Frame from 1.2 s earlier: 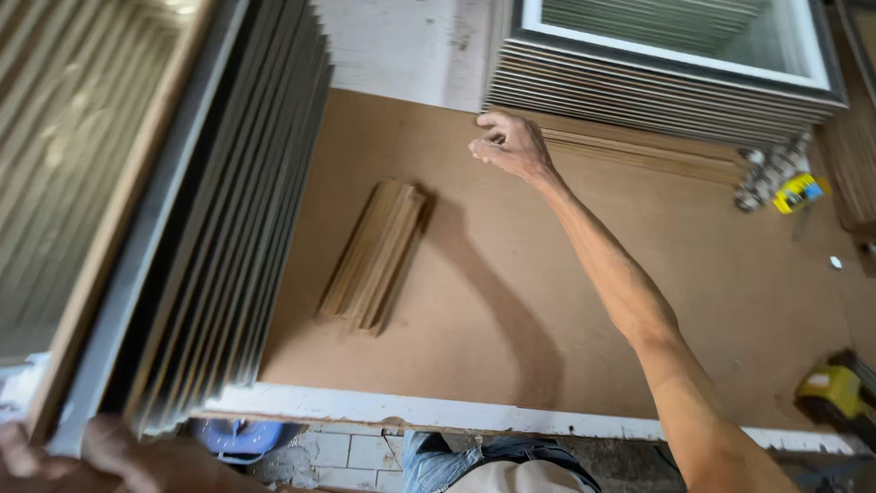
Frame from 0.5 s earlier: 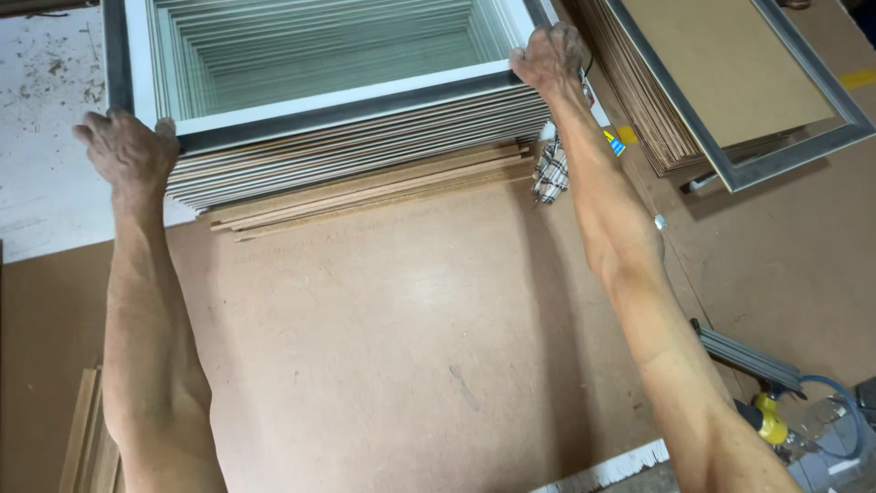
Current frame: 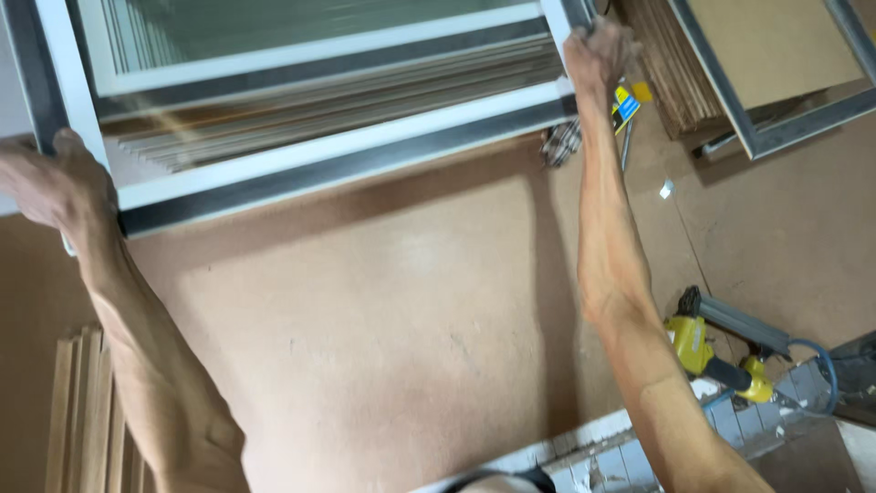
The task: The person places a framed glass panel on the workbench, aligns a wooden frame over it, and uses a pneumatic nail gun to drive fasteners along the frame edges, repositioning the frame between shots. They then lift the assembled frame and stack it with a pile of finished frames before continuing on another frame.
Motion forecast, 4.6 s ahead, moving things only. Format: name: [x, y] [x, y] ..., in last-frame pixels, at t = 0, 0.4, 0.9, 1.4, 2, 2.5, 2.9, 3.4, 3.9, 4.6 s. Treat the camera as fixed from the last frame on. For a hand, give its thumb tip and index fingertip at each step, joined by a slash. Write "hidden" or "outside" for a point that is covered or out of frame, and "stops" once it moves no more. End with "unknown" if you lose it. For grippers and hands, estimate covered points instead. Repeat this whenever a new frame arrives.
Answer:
gray-and-white framed glass panel: [318, 68] [377, 318] [389, 356] [387, 351] [394, 352] stops
yellow pneumatic nail gun: [714, 351] [714, 351] [714, 351] [714, 351] [714, 351] [708, 349] [666, 341] [613, 296] [560, 283] [580, 304]
long thin wooden strip: [379, 176] [379, 176] [379, 176] [379, 176] [379, 176] [379, 176] [379, 176] [379, 176] [387, 198] [372, 284]
left hand: [71, 138]/[38, 128] [210, 418]/[200, 434] [415, 254]/[408, 225] [409, 243]/[394, 229] [493, 250]/[487, 219] [526, 287]/[509, 237] [528, 296]/[513, 235] [413, 177]/[418, 162] [418, 184]/[411, 168] [418, 272]/[427, 259]
right hand: [573, 1]/outside [581, 293]/[597, 284] [392, 335]/[408, 267] [422, 358]/[433, 292] [590, 368]/[591, 361] [738, 342]/[740, 342] [682, 343]/[691, 337] [613, 314]/[622, 312] [556, 297]/[567, 298] [580, 319]/[591, 313]

